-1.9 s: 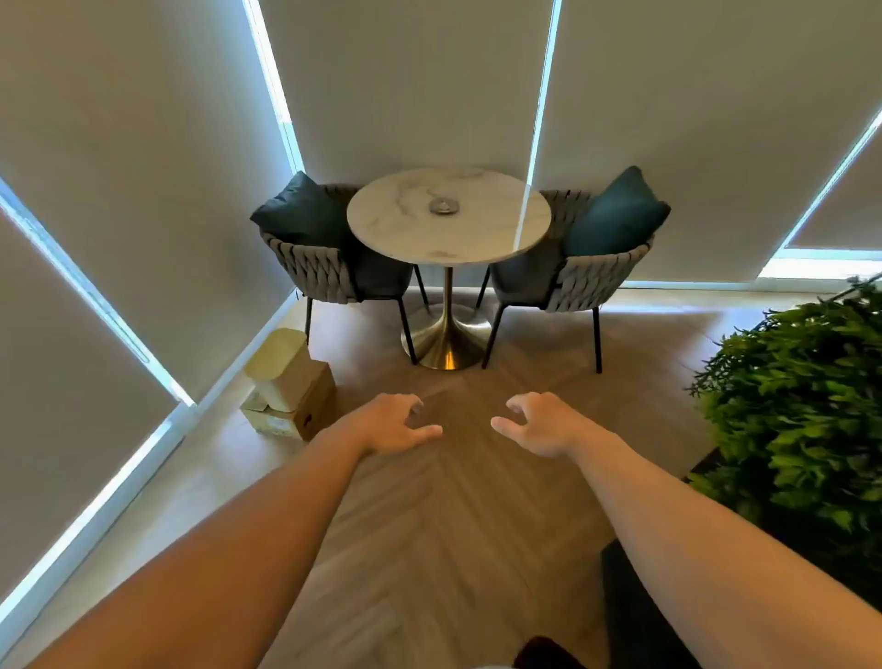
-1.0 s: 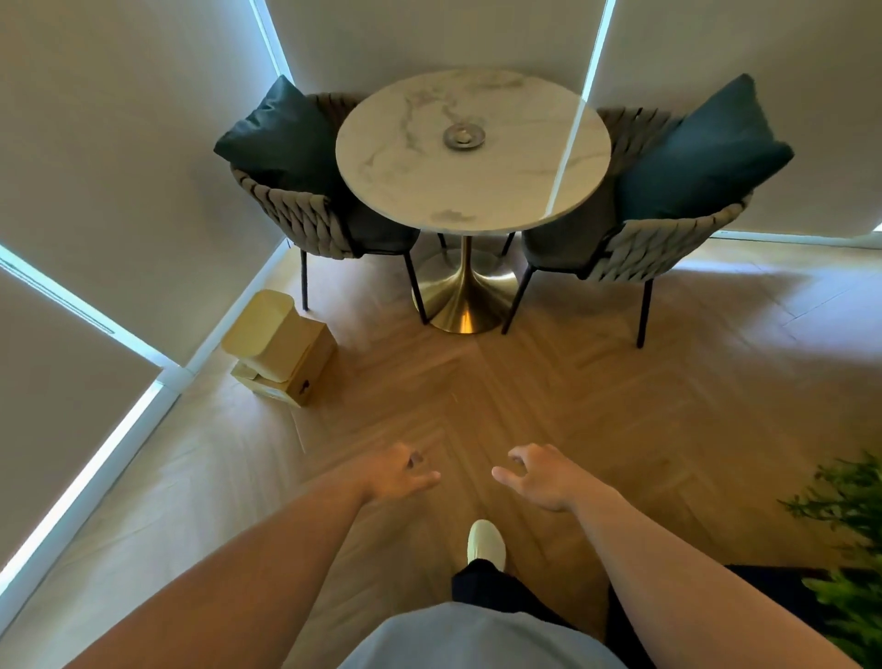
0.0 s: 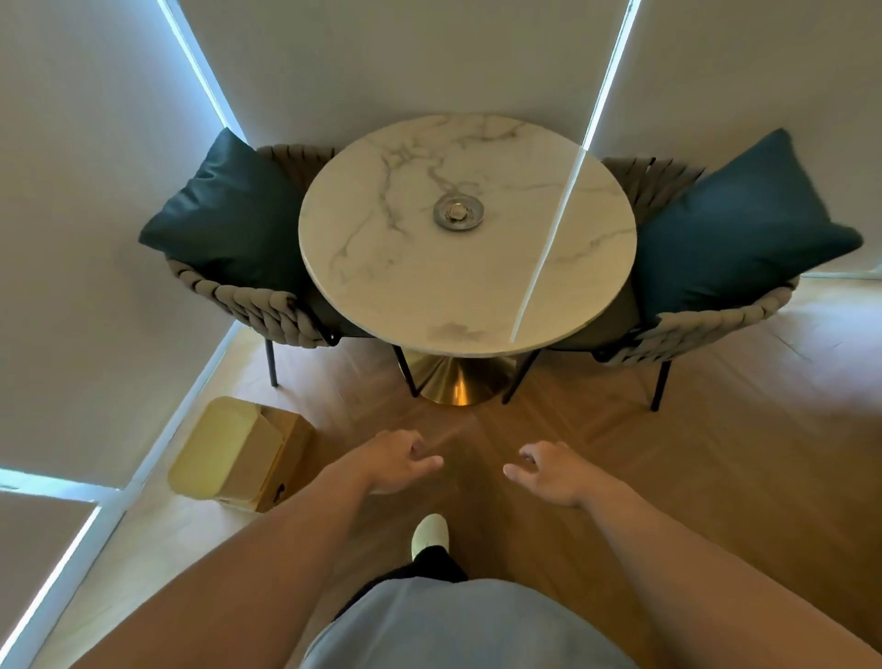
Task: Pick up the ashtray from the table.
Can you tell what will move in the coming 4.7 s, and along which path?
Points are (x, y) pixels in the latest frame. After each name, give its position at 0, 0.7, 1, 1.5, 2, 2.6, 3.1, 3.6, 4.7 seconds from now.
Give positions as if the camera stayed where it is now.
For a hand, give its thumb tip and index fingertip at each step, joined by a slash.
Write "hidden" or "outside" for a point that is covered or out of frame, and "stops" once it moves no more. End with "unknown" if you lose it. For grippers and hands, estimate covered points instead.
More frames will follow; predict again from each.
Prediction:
round metal ashtray: (458, 212) (458, 212) (458, 212) (458, 212) (458, 212) (458, 212) (459, 213) (456, 216) (450, 249)
left hand: (440, 459)/(422, 446) (438, 323)/(424, 324) (452, 271)/(434, 276) (450, 225)/(433, 226) (440, 222)/(425, 195) (451, 229)/(440, 201) (453, 229)/(441, 200) (450, 236)/(437, 207) (446, 272)/(429, 237)
right hand: (505, 466)/(520, 446) (483, 326)/(498, 326) (486, 276)/(500, 280) (487, 224)/(499, 228) (469, 218)/(482, 205) (469, 232)/(478, 200) (468, 233)/(477, 198) (463, 237)/(474, 214) (464, 273)/(468, 243)

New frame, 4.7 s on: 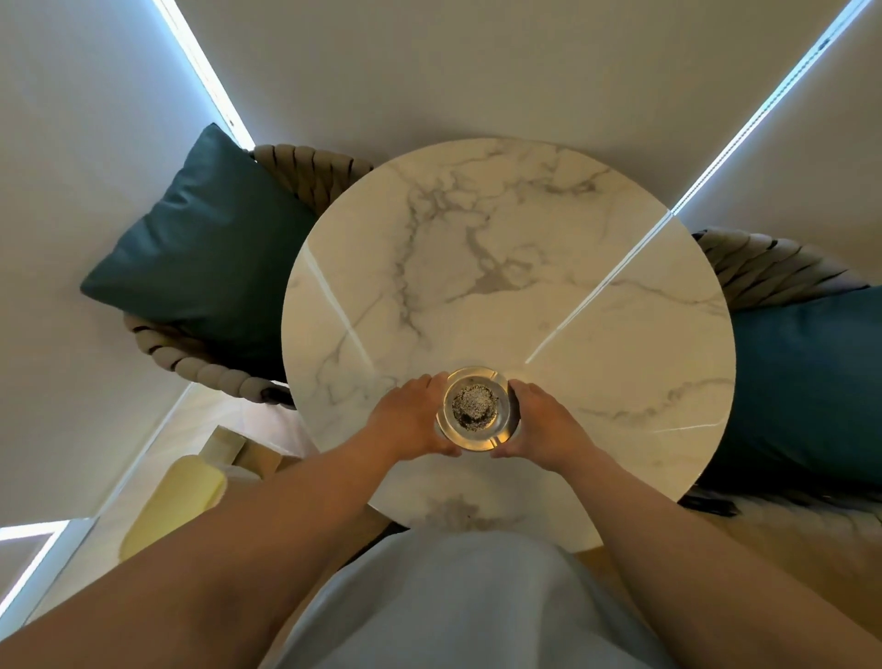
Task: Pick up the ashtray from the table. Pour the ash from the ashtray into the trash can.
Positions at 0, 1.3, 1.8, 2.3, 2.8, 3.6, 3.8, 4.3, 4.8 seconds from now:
round metal ashtray: (475, 408) (194, 537) (59, 593) (42, 613) (62, 569) (143, 537) (166, 531) (185, 502) (158, 505)
left hand: (463, 455)/(449, 380) (214, 588)/(150, 542) (69, 652)/outside (56, 668)/outside (80, 607)/(18, 583) (153, 568)/(98, 548) (175, 562)/(126, 539) (170, 554)/(118, 543) (182, 548)/(121, 541)
right hand: (488, 458)/(501, 399) (232, 565)/(199, 505) (101, 617)/(67, 554) (86, 638)/(52, 576) (65, 562)/(64, 539) (164, 504)/(158, 505) (187, 503)/(186, 502) (198, 484)/(197, 483) (179, 492)/(177, 493)

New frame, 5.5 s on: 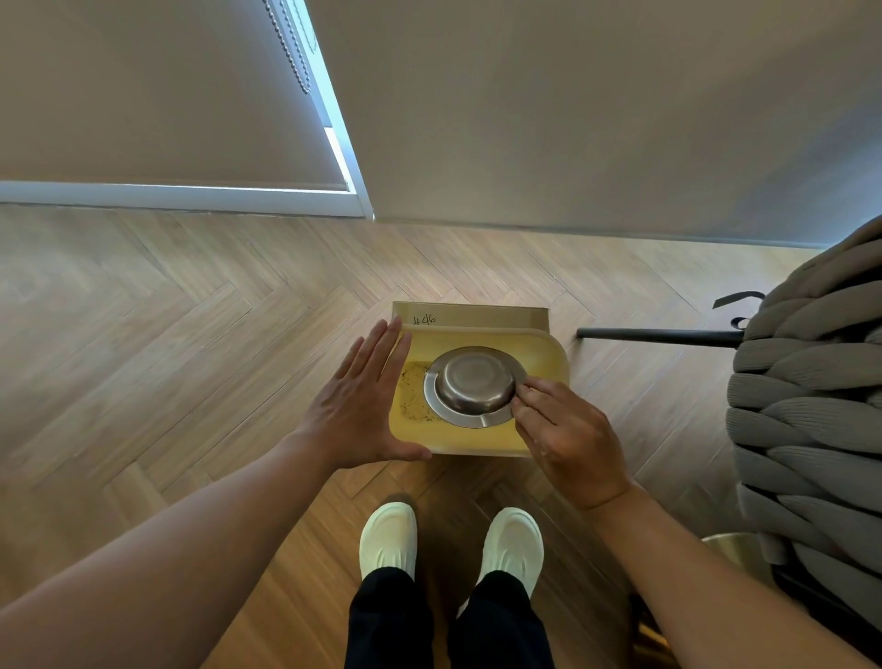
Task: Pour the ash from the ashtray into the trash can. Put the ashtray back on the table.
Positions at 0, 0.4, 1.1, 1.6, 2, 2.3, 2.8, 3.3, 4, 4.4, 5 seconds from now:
round metal ashtray: (475, 386) (479, 386) (480, 387) (498, 365) (486, 371) (478, 378) (476, 381) (474, 386) (480, 388) (496, 417) hidden
left hand: (438, 454)/(406, 330) (438, 456)/(407, 331) (441, 447)/(407, 329) (449, 433)/(420, 326) (461, 433)/(437, 326) (466, 437)/(438, 329) (467, 437)/(439, 333) (463, 447)/(439, 341) (474, 457)/(443, 339) (495, 536)/(441, 347) unknown
right hand: (522, 414)/(521, 394) (525, 411)/(523, 394) (525, 415)/(521, 401) (537, 391)/(538, 378) (525, 398)/(526, 389) (516, 405)/(516, 398) (512, 408)/(520, 372) (494, 439)/(504, 356) (498, 438)/(511, 354) (524, 489)/(542, 362) outside

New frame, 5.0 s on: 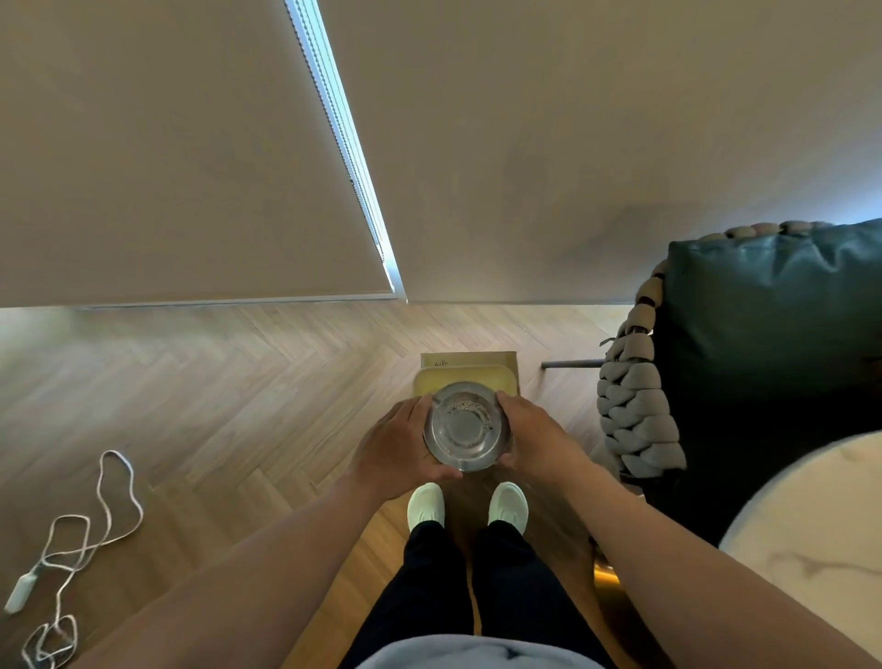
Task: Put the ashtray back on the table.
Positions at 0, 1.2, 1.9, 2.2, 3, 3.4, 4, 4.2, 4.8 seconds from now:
round metal ashtray: (464, 426) (550, 505) outside outside outside outside outside outside outside
left hand: (466, 472)/(436, 393) (527, 566)/(538, 469) outside outside outside outside outside outside outside
right hand: (485, 457)/(485, 405) (549, 547)/(576, 493) outside outside outside outside outside outside outside

